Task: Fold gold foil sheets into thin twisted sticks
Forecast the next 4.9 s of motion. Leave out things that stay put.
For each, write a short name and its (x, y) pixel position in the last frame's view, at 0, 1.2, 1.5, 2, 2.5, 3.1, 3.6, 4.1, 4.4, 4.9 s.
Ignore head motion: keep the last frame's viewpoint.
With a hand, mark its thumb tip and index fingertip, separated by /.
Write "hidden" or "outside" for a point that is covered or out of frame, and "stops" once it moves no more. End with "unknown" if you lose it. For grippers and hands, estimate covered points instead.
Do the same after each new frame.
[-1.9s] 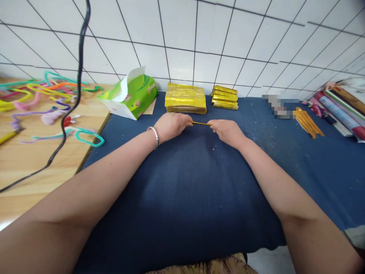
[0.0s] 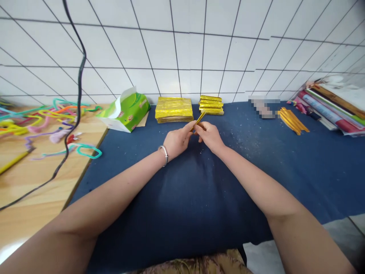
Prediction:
folded gold foil strip: (198, 121) (188, 129) (186, 131) (186, 130) (187, 128) stops
left hand: (190, 134)/(195, 122) (184, 131)/(185, 116) (184, 133)/(186, 115) (183, 131)/(183, 117) (185, 129)/(180, 121) (183, 129)/(180, 121) (184, 128)/(180, 120) (183, 126)/(179, 122) stops
right hand: (194, 125)/(195, 129) (190, 133)/(187, 134) (190, 137)/(186, 137) (192, 136)/(187, 130) (194, 133)/(193, 132) (195, 135)/(192, 129) (198, 132)/(194, 126) stops

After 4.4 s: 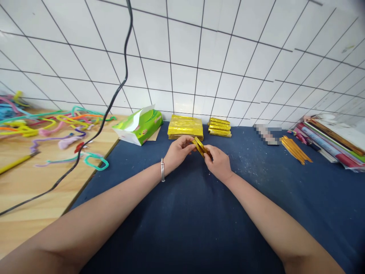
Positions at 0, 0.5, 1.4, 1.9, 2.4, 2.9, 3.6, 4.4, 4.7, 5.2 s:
left hand: (195, 146)/(195, 142) (195, 146)/(194, 143) (194, 145)/(194, 144) (194, 145)/(193, 144) (194, 145)/(192, 146) (193, 145)/(193, 139) (187, 139)/(187, 135) (194, 147)/(193, 145) (195, 146)/(192, 144) (196, 147)/(197, 141)
right hand: (208, 155)/(204, 147) (208, 155)/(204, 148) (207, 155)/(203, 149) (207, 156)/(202, 149) (207, 155)/(202, 149) (206, 156)/(200, 151) (211, 149)/(213, 144) stops

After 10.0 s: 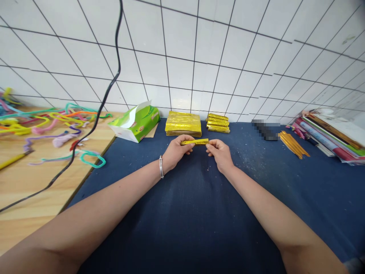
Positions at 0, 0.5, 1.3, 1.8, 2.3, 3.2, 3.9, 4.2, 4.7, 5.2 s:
right hand: (208, 145)/(208, 145) (208, 146)/(207, 146) (207, 146)/(208, 146) (209, 145)/(210, 143) (207, 147)/(206, 140) (206, 147)/(205, 143) (204, 149)/(203, 143) (205, 148)/(204, 144) (205, 148)/(204, 143) (203, 152)/(201, 150)

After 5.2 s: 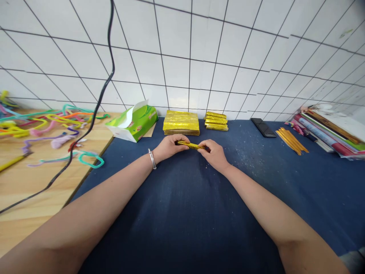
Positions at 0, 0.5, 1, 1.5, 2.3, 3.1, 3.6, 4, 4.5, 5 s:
right hand: (201, 150)/(199, 148) (199, 152)/(198, 151) (199, 152)/(199, 152) (201, 152)/(199, 148) (197, 152)/(198, 138) (199, 153)/(197, 145) (198, 152)/(198, 148) (199, 152)/(197, 148) (200, 154)/(195, 145) (201, 152)/(195, 145)

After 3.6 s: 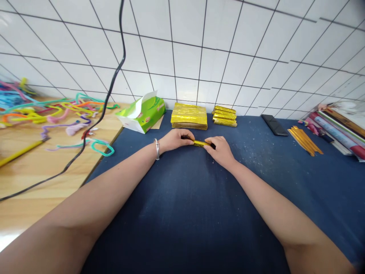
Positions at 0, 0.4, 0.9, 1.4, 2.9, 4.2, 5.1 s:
left hand: (193, 143)/(195, 140) (193, 144)/(195, 141) (193, 146)/(195, 139) (193, 146)/(196, 141) (196, 147)/(200, 146) (195, 146)/(198, 144) (199, 145)/(199, 134)
right hand: (206, 146)/(205, 143) (207, 146)/(205, 142) (208, 149)/(203, 139) (209, 147)/(203, 140) (206, 146)/(200, 145) (203, 148)/(202, 141) (212, 140)/(212, 135)

